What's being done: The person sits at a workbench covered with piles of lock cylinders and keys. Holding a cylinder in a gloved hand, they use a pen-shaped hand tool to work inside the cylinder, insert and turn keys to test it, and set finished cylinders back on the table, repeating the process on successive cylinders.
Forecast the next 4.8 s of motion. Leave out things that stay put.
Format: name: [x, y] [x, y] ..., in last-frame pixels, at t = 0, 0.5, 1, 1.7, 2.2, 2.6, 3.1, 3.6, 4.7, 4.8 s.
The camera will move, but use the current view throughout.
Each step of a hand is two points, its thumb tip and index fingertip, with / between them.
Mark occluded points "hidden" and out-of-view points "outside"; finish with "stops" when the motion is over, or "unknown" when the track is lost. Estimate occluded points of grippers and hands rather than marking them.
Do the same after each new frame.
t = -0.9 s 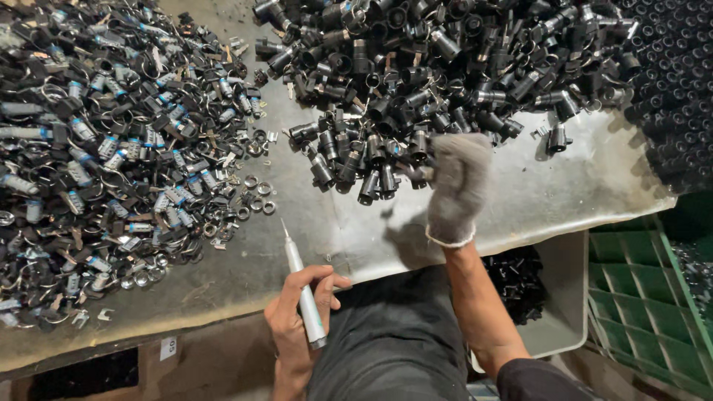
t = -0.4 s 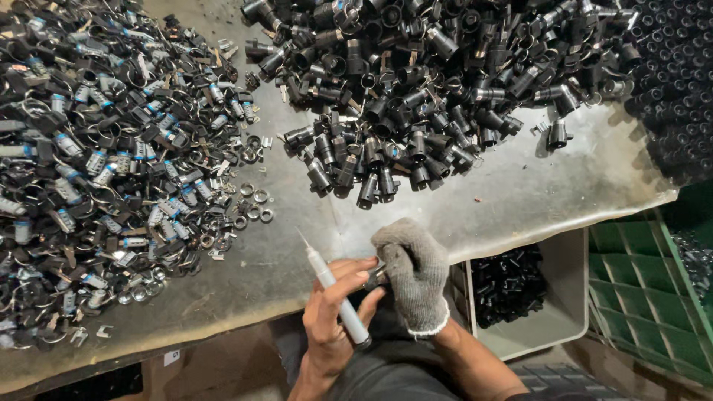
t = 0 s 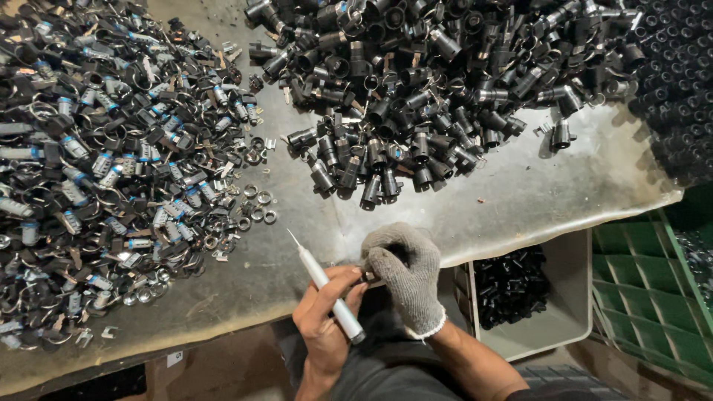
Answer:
white pen-shaped pick tool: [328, 290] [337, 303] [340, 305] [327, 283] [323, 304] [350, 325] [334, 322] [294, 311] [364, 336] [368, 334]
black lock cylinder with blue face: [375, 271] hidden hidden [372, 256] [387, 278] [414, 306] [452, 265] [432, 270] [416, 286] [416, 285]
pair of black-headed keys on a ring: hidden hidden hidden [353, 269] [346, 287] [385, 317] [373, 304] [348, 227] stops
left hand: [364, 284]/[353, 273] [363, 294]/[353, 289] [363, 292]/[355, 286] [360, 276]/[348, 266] [359, 295]/[341, 279] [396, 338]/[373, 312] [373, 318]/[357, 313] [331, 302]/[305, 281] [371, 340]/[375, 311] [373, 339]/[379, 310]
right hand: [374, 248]/[372, 248] [380, 268]/[369, 278] [390, 276]/[374, 290] [383, 248]/[369, 227] [380, 299]/[382, 257] [430, 319]/[400, 279] [482, 266]/[451, 246] [435, 274]/[426, 245] [419, 288]/[400, 284] [416, 288]/[400, 284]

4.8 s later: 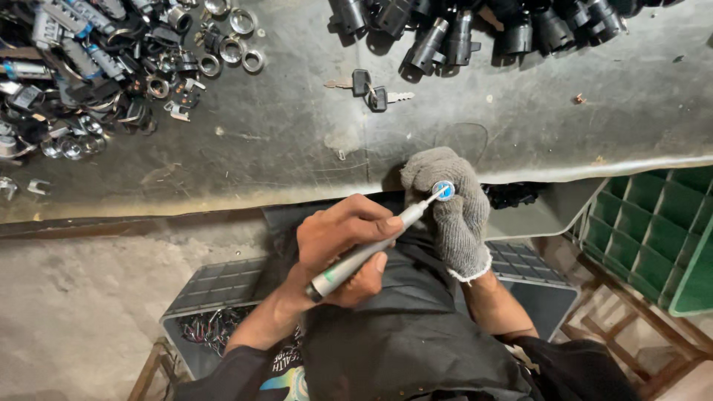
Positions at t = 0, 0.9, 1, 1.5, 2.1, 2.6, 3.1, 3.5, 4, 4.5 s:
white pen-shaped pick tool: [372, 244] [377, 237] [383, 244] [377, 217] [400, 159] [409, 165] [406, 167] [391, 173] [381, 167] [371, 162]
black lock cylinder with blue face: [443, 190] [431, 180] [440, 180] [432, 178] hidden hidden [460, 124] [443, 135] [432, 132] [431, 144]
left hand: [377, 246]/[393, 222] [405, 242]/[406, 217] [411, 232]/[419, 220] [383, 230]/[398, 187] [395, 171]/[403, 137] [404, 175]/[412, 141] [400, 179]/[410, 143] [387, 184]/[396, 148] [382, 177]/[389, 142] [366, 175]/[362, 167]
right hand: [446, 198]/[421, 181] [417, 183]/[414, 175] [425, 186]/[417, 178] [417, 173]/[419, 163] [424, 82]/[419, 115] [445, 83]/[430, 128] [425, 94]/[428, 111] [411, 102]/[419, 122] [401, 100]/[398, 121] [396, 176]/[380, 158]

